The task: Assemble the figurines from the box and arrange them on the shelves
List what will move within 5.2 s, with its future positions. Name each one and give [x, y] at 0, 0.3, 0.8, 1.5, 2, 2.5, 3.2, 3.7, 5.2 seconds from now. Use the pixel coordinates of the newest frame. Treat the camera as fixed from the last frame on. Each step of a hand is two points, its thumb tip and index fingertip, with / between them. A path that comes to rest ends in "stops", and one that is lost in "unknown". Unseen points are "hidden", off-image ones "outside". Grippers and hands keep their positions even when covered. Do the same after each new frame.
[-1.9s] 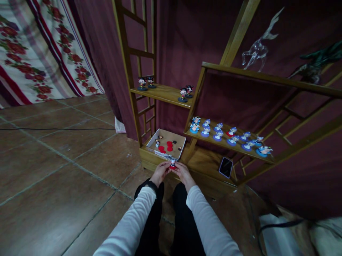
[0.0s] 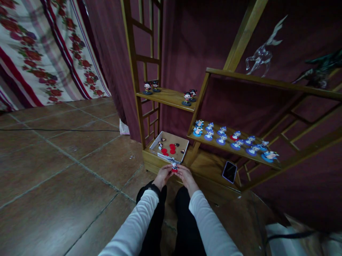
white-haired figurine on red base: [174, 168] [175, 168] [175, 167] [176, 165] [177, 166] [175, 167] [178, 164] [178, 165] [171, 158]
left hand: [173, 168]/[173, 166] [174, 168]/[173, 166] [174, 167]/[174, 166] [174, 167]/[173, 164] [174, 167]/[173, 164] [173, 167]/[173, 164] [176, 170]/[176, 163] [177, 170]/[175, 164] [163, 162]/[164, 162]
right hand: [177, 170]/[176, 166] [177, 169]/[177, 166] [177, 168]/[177, 166] [178, 168]/[177, 164] [177, 170]/[178, 166] [176, 169]/[178, 164] [175, 170]/[176, 165] [174, 172]/[176, 167] [166, 164]/[169, 158]

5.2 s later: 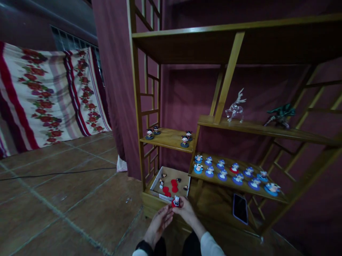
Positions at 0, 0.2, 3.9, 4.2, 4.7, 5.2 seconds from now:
white-haired figurine on red base: [176, 202] [173, 210] [180, 135] stops
left hand: [168, 207]/[169, 206] [172, 210]/[172, 207] [180, 139]/[180, 131] [180, 138]/[180, 131] [180, 139]/[181, 131] [180, 134]/[179, 127]
right hand: [171, 210]/[173, 202] [171, 221]/[172, 209] unknown

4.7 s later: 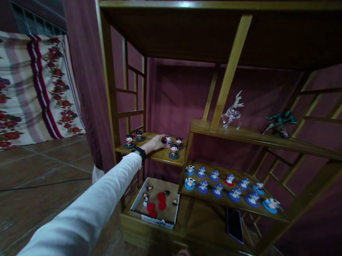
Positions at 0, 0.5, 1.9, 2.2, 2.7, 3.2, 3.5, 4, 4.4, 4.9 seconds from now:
white-haired figurine in dark dress: [146, 201] [146, 201] [146, 201] [146, 201] [146, 201] [145, 201] [147, 200] [149, 200] [151, 199] [161, 193]
round red base: [161, 196] [161, 196] [160, 196] [159, 195] [153, 197] [135, 198] [135, 196] [138, 195] [140, 194] [155, 195]
left hand: [170, 148]/[171, 139] [169, 144]/[169, 134] [139, 196]/[139, 192] [140, 196]/[140, 192] [151, 194]/[150, 194] [132, 196]/[132, 194] [134, 196]/[134, 193] [136, 195]/[136, 193] [137, 193]/[139, 192] [153, 195]/[153, 193]

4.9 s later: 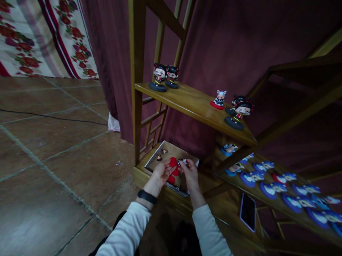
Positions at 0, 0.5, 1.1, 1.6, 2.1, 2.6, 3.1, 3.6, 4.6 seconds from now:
white-haired figurine in dark dress: [182, 163] [179, 162] [178, 163] [176, 164] [173, 165] [173, 163] [175, 168] [173, 165] [182, 205]
round red base: [173, 162] [174, 164] [173, 166] [172, 166] [170, 170] [175, 161] [177, 163] [172, 168] [179, 211]
left hand: [170, 161]/[171, 159] [175, 163]/[175, 161] [173, 162]/[173, 163] [172, 164]/[171, 165] [170, 165]/[170, 165] [171, 166]/[171, 162] [175, 164]/[174, 160] [173, 162]/[172, 163] [182, 208]/[178, 202]
right hand: [182, 162]/[183, 161] [178, 163]/[179, 158] [178, 165]/[178, 159] [177, 166]/[175, 161] [174, 167]/[175, 159] [177, 166]/[177, 159] [180, 167]/[180, 161] [177, 166]/[177, 163] [185, 211]/[182, 203]

